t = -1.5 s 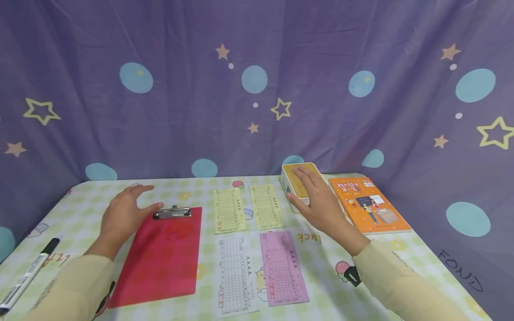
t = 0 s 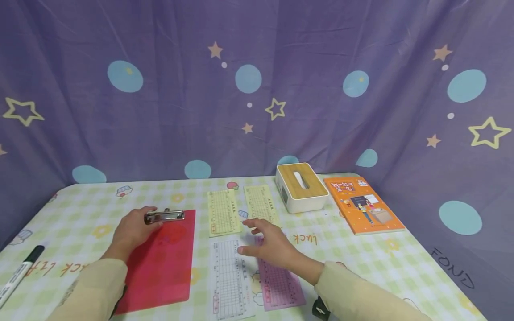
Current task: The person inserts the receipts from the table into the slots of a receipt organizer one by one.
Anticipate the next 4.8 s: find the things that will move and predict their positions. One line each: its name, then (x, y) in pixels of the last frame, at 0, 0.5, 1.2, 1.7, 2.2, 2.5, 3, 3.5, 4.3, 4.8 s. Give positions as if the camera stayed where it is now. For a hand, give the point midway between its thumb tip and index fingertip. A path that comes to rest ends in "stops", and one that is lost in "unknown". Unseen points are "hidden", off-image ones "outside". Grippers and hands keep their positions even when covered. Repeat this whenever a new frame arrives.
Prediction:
red clipboard: (157, 259) (157, 258) (163, 269) (163, 269) (164, 268) (163, 268) (163, 268) (164, 267) (169, 264) (171, 263)
left hand: (152, 216) (151, 218) (157, 225) (156, 226) (157, 227) (158, 227) stops
right hand: (235, 235) (231, 247) stops

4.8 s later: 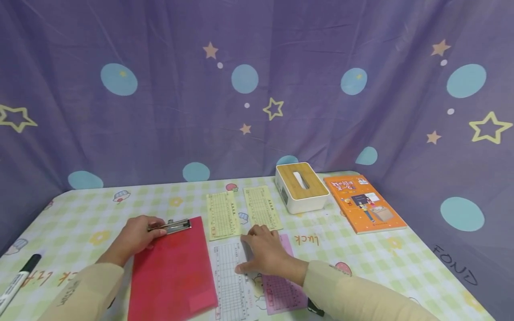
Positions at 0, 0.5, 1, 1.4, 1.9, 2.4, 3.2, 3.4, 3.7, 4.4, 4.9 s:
red clipboard: (171, 268) (171, 268) (165, 271) (165, 277) (166, 278) (168, 275) stops

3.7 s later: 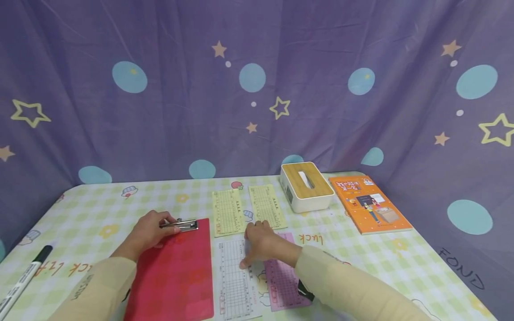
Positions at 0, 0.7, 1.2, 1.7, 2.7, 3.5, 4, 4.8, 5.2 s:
white receipt: (239, 276) (239, 276) (238, 276) (238, 276) (233, 265) (208, 277) (171, 282) (172, 280) (173, 278)
right hand: (238, 254) (234, 251) (234, 254) (243, 263) (240, 255) (199, 266) (171, 266) (195, 262) (197, 265)

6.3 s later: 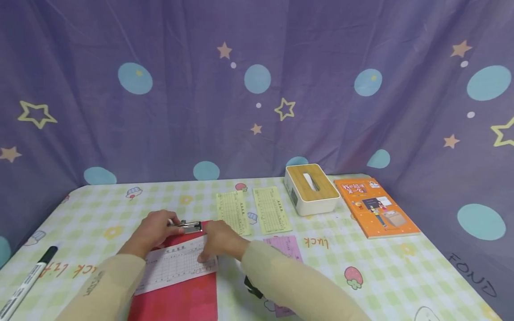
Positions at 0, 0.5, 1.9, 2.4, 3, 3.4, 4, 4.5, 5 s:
white receipt: (177, 263) (173, 254) (174, 245) stops
right hand: (196, 251) (194, 245) (196, 237) stops

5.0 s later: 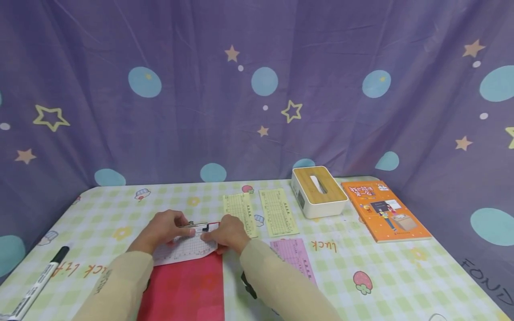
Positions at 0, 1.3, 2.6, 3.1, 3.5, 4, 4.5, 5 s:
pink receipt: (296, 260) (296, 260) (296, 260) (296, 260) (296, 260) (296, 260) (296, 260) (309, 277)
right hand: (204, 237) (217, 245) (307, 265) (300, 273) (295, 258) (288, 253) (288, 255) (285, 257)

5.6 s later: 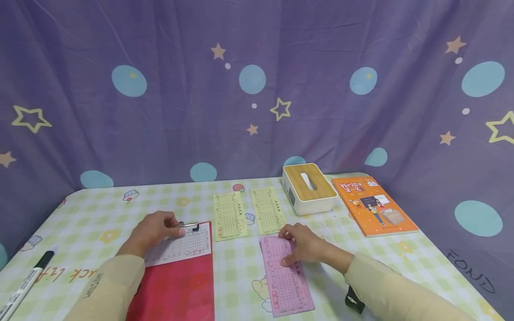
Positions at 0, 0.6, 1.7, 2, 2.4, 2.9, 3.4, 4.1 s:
pink receipt: (286, 274) (279, 285) (301, 271) (297, 263) (268, 249) (210, 261) (178, 268) (174, 266)
right hand: (274, 252) (279, 258) (292, 257) (287, 249) (261, 237) (201, 248) (170, 255) (170, 243)

